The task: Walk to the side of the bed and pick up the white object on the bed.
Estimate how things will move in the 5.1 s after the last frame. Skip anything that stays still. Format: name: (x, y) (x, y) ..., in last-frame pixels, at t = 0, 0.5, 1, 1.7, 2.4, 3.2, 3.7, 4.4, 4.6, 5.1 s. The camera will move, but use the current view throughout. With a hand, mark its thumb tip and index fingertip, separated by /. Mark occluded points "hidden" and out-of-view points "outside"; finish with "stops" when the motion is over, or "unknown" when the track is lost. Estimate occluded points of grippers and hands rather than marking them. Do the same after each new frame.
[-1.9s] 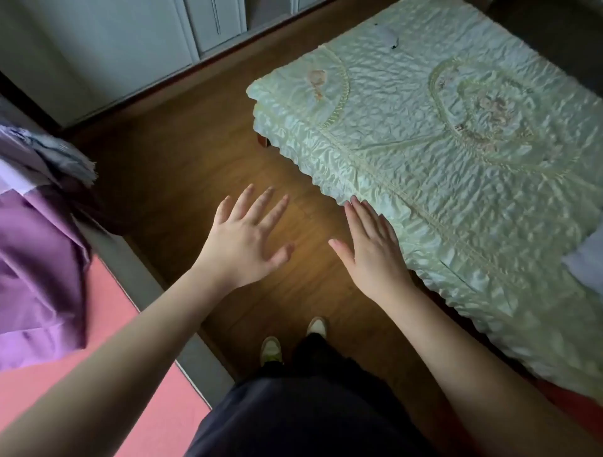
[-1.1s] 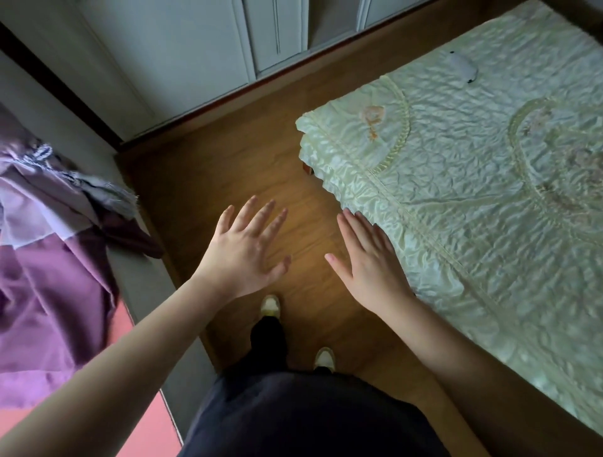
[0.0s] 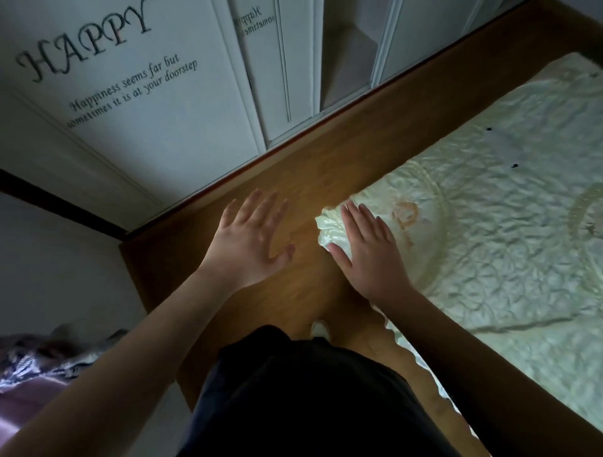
left hand: (297, 243)/(288, 197) (289, 140)/(284, 106) (276, 62)/(279, 37) (361, 2)/outside outside outside (586, 8)/outside (532, 82)/(556, 96) (512, 104)/(534, 118) (497, 132)/(506, 147)
right hand: (331, 242)/(346, 210) (319, 149)/(334, 130) (291, 64)/(309, 56) outside outside outside/(585, 6) (577, 23)/(597, 39) (531, 85)/(549, 101) (509, 108)/(522, 123) (494, 142)/(490, 155)

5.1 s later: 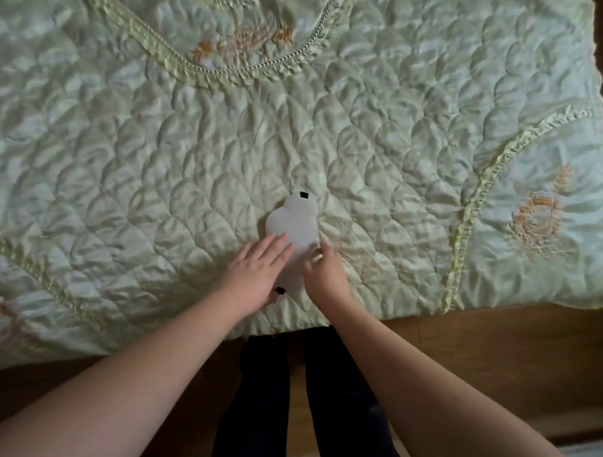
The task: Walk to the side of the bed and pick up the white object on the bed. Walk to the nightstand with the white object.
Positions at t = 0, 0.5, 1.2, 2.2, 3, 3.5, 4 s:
white eye mask: (295, 237) (292, 238) (301, 248) (292, 255) (334, 239) (440, 219) (545, 168)
left hand: (271, 281)/(291, 238) (264, 270)/(286, 234) (298, 291)/(296, 226) (298, 252)/(288, 245) (302, 241)/(294, 228) (326, 279)/(283, 167) unknown
right hand: (307, 260)/(318, 244) (293, 248)/(296, 250) (299, 250)/(305, 248) (314, 250)/(319, 242) (350, 263)/(339, 218) (447, 268)/(430, 209) unknown

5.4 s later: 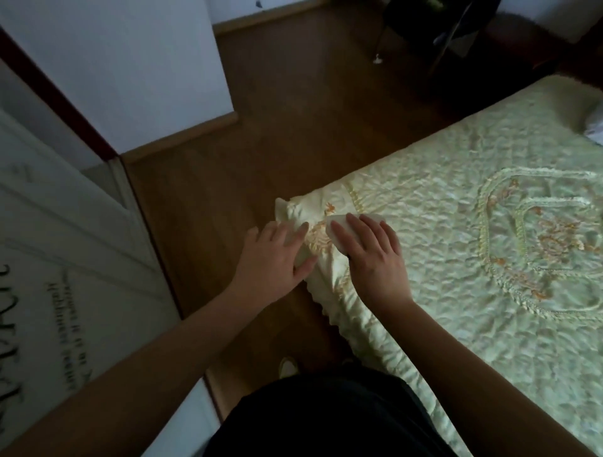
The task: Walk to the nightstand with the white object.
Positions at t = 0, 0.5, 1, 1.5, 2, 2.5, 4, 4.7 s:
white eye mask: (349, 231) (270, 170) (231, 122) (195, 73) (236, 37) (289, 9) outside outside
left hand: (314, 254)/(301, 227) (251, 204)/(237, 184) (192, 138)/(180, 130) (159, 84)/(154, 78) (207, 35)/(205, 32) (268, 7)/(272, 1) outside outside
right hand: (352, 247)/(339, 222) (274, 183)/(262, 166) (237, 133)/(224, 118) (193, 88)/(189, 70) (234, 57)/(229, 29) (283, 24)/outside outside outside

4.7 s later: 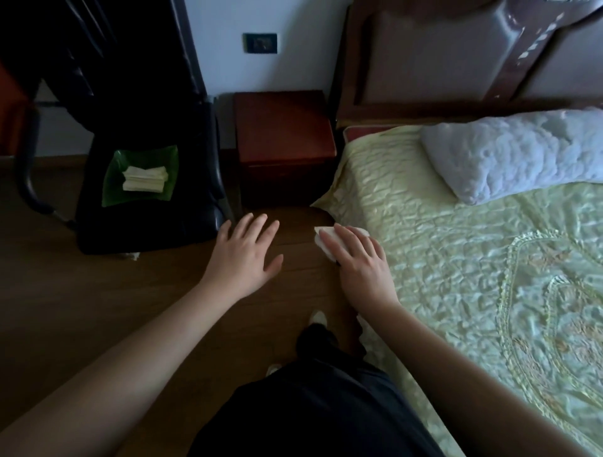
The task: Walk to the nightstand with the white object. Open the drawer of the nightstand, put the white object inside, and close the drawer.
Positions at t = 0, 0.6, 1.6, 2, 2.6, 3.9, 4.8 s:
white eye mask: (337, 241) (331, 96) (305, 80) (310, 110) (304, 137) (307, 141) (302, 143)
left hand: (282, 256)/(272, 222) (282, 162)/(273, 139) (288, 155)/(285, 134) (294, 166)/(292, 148) (296, 185)/(296, 174) (287, 180)/(291, 172) (293, 199)/(292, 193)
right hand: (344, 258)/(327, 229) (335, 154)/(319, 130) (313, 140)/(304, 122) (321, 157)/(311, 141) (312, 166)/(304, 157) (318, 173)/(310, 160) (310, 173)/(304, 166)

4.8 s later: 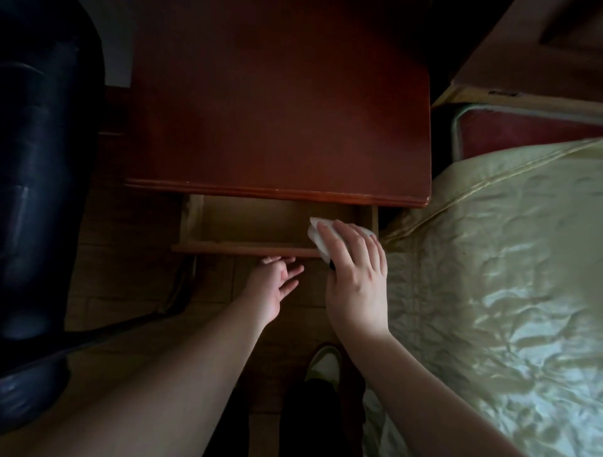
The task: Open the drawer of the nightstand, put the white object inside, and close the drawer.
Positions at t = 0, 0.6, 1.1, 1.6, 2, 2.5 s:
white eye mask: (334, 237) (319, 224) (322, 224) (325, 211) stops
wooden nightstand drawer: (278, 231) (272, 237) (270, 236) (271, 235) (273, 228) (277, 212)
left hand: (284, 280)/(287, 255) (277, 288)/(284, 270) (279, 287)/(285, 271) (280, 290)/(292, 268) (277, 279)/(275, 251) (277, 252)/(284, 235)
right hand: (340, 259)/(328, 226) (327, 236)/(337, 212) (337, 238)/(339, 220) (303, 240)/(325, 244) (309, 257)/(324, 226) (338, 255)/(343, 223)

